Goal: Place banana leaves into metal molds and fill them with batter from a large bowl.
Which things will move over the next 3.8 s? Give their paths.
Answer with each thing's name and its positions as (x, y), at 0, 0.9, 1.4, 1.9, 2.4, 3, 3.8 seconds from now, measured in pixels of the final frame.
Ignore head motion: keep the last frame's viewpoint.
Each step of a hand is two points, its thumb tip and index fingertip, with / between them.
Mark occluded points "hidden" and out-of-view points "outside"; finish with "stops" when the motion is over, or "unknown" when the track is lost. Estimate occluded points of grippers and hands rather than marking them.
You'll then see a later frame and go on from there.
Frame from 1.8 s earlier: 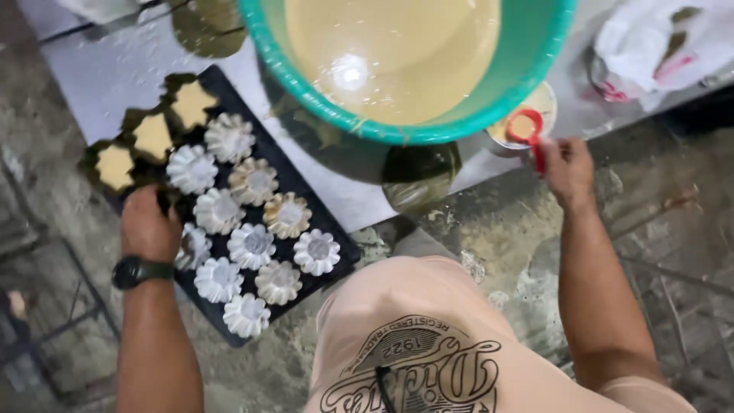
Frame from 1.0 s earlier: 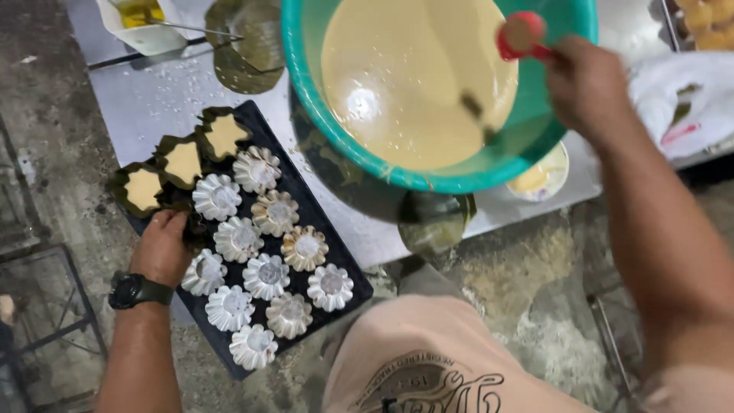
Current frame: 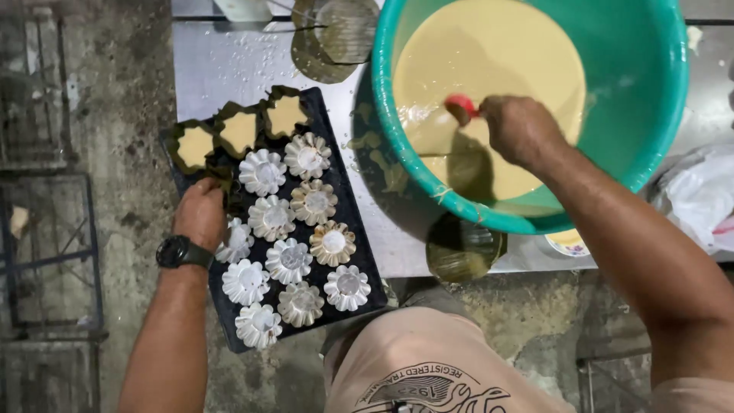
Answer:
red measuring scoop: (462, 109) (438, 111) (233, 168) (176, 180) (182, 176) (189, 176) (267, 138)
round banana leaf piece: (213, 187) (222, 178) (237, 181) (237, 181) (246, 174) (224, 185) (199, 207)
left hand: (214, 202)/(221, 189) (256, 200)/(228, 184) (272, 192)/(200, 154) (230, 221)/(177, 203) (243, 167)/(247, 170) (246, 176)/(217, 167) (262, 186)/(246, 183)
right hand: (492, 120)/(490, 115) (480, 119)/(472, 127) (277, 166)/(278, 165) (250, 187)/(218, 181) (253, 181)/(224, 174) (255, 183)/(227, 174) (310, 145)/(311, 149)

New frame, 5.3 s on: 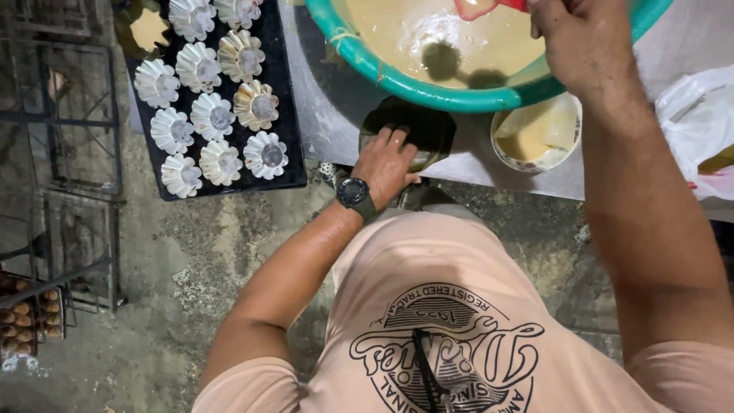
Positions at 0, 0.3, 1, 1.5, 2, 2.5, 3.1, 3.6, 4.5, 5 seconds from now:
red measuring scoop: (482, 5) outside outside outside outside outside outside (405, 21) (232, 16) outside
round banana leaf piece: (408, 133) (406, 136) (259, 79) (214, 30) (207, 28) (211, 30) (212, 35) (224, 38) (194, 36) (189, 30)
left hand: (415, 180)/(411, 154) (402, 157)/(398, 146) (251, 77)/(248, 60) (233, 74)/(255, 54) (250, 61)/(248, 38) (247, 61)/(253, 43) (246, 64)/(256, 51) (245, 73)/(252, 65) (272, 68)/(203, 9) (218, 72)/(185, 56)
right hand: outside/(531, 23) outside/(537, 15) outside outside outside outside (449, 0)/outside (433, 16)/(433, 27) (269, 21)/(262, 13) outside

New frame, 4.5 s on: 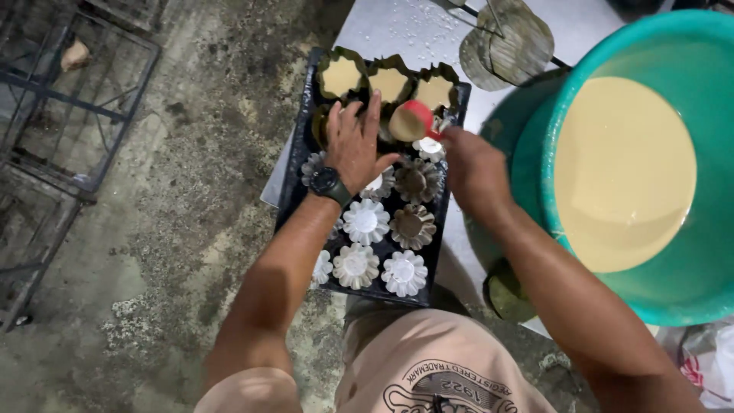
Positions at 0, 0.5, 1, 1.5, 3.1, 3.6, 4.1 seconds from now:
red measuring scoop: (414, 122) (420, 98) (428, 79) (433, 83) hidden hidden hidden
round banana leaf piece: (377, 126) (392, 131) (392, 131) (392, 131) (392, 131) (392, 131) hidden
round banana leaf piece: (513, 291) (513, 291) (513, 291) (513, 291) (513, 291) (513, 291) (511, 309)
left hand: (396, 159)/(376, 92) (361, 151)/(326, 115) (310, 165)/(291, 149) (344, 160)/(331, 142) (468, 304)/(480, 283) (477, 289)/(478, 281) (492, 292)/(493, 282)
right hand: (452, 148)/(446, 137) (475, 145)/(458, 120) (479, 123)/(466, 102) (481, 127)/(472, 104) unknown

